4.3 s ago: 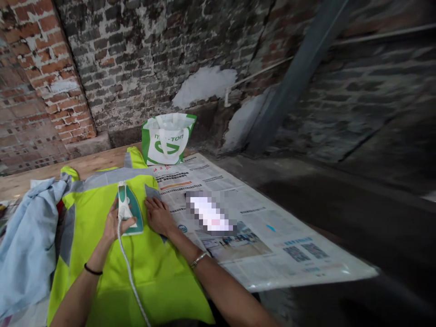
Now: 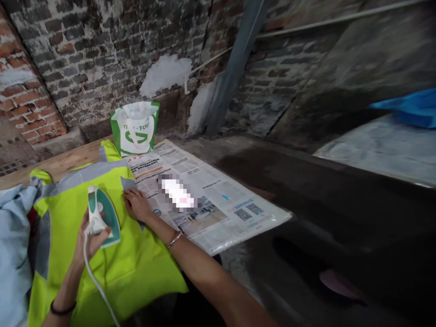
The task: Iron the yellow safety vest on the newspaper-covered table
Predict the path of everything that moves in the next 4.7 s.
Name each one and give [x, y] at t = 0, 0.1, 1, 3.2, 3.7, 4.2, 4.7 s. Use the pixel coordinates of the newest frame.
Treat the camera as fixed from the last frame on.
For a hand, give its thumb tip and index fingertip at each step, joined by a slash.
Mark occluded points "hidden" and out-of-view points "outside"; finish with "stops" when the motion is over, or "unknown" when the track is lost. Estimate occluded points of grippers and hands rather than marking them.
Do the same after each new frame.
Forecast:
green and white iron: [102, 217] [111, 235] [110, 204] [72, 258] [70, 213] [110, 235] [114, 216]
left hand: [106, 221]/[99, 208] [115, 253]/[109, 235] [114, 216]/[111, 205] [77, 272]/[75, 259] [76, 217]/[72, 211] [117, 253]/[111, 235] [123, 228]/[118, 214]

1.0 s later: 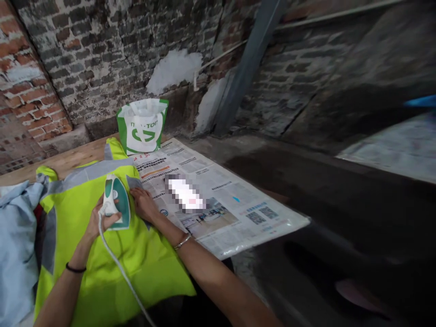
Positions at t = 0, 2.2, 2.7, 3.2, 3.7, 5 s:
green and white iron: [115, 202] [78, 255] [75, 209] [115, 232] [119, 213] [97, 208]
left hand: [119, 214]/[116, 203] [82, 269]/[80, 255] [81, 213]/[77, 208] [122, 251]/[116, 233] [128, 227]/[123, 212] [102, 218]/[98, 208]

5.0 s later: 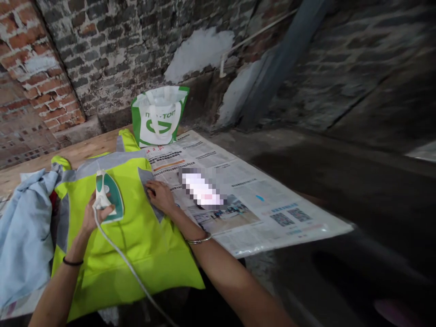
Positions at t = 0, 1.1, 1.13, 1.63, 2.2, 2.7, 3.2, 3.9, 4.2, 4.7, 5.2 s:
green and white iron: [108, 196] [78, 209] [78, 213] [74, 208] [76, 238] [120, 227] [124, 184] [123, 217] [101, 227] [89, 195] [115, 179]
left hand: [112, 206]/[108, 197] [83, 216]/[79, 208] [82, 220]/[78, 212] [79, 214]/[75, 208] [78, 250]/[76, 237] [125, 247]/[122, 230] [132, 191]/[128, 184] [121, 236]/[122, 220] [103, 244]/[100, 231] [94, 199]/[90, 194] [121, 183]/[115, 179]

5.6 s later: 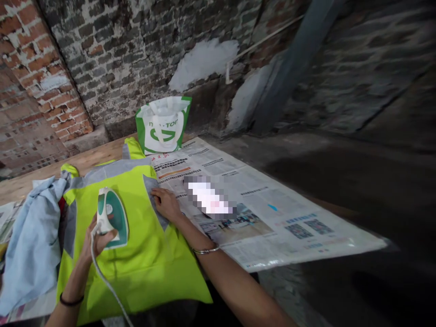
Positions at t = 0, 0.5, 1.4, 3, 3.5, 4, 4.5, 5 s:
green and white iron: [112, 218] [90, 207] [88, 221] [128, 230] [128, 180] [130, 214] [140, 223] [108, 195]
left hand: [114, 230]/[111, 219] [94, 213]/[90, 207] [91, 229]/[88, 219] [131, 250]/[128, 232] [137, 186]/[131, 180] [136, 228]/[130, 213] [147, 241]/[144, 229] [113, 201]/[108, 195]

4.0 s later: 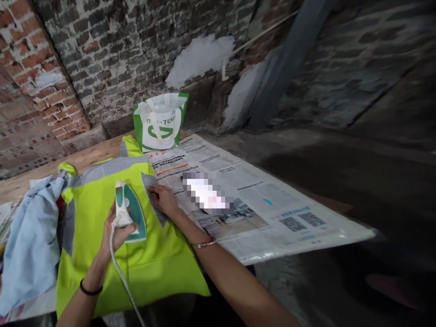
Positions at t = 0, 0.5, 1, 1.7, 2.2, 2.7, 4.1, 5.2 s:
green and white iron: [129, 212] [139, 221] [106, 194] [86, 245] [84, 204] [113, 193] [87, 250] [115, 199]
left hand: [134, 226]/[128, 211] [145, 239]/[142, 227] [111, 200]/[106, 193] [88, 259]/[87, 247] [88, 207]/[84, 204] [117, 198]/[112, 191] [89, 267]/[87, 252] [119, 206]/[115, 197]
right hand: [153, 195]/[145, 192] [154, 196]/[146, 193] [154, 196]/[146, 192] [147, 198]/[147, 194] [144, 201]/[146, 192] [143, 200]/[145, 191] [144, 202]/[145, 193] [150, 195]/[145, 191]

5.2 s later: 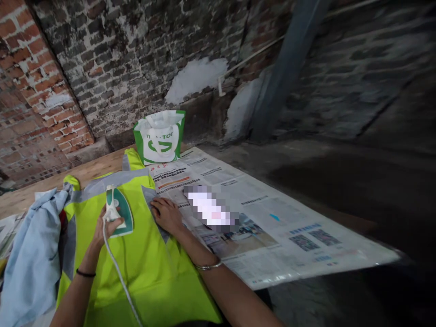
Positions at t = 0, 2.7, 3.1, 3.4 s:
green and white iron: [118, 212] [96, 261] [97, 222] [96, 217]
left hand: [122, 219]/[118, 209] [102, 273]/[98, 259] [101, 228]/[98, 221] [103, 219]/[98, 213]

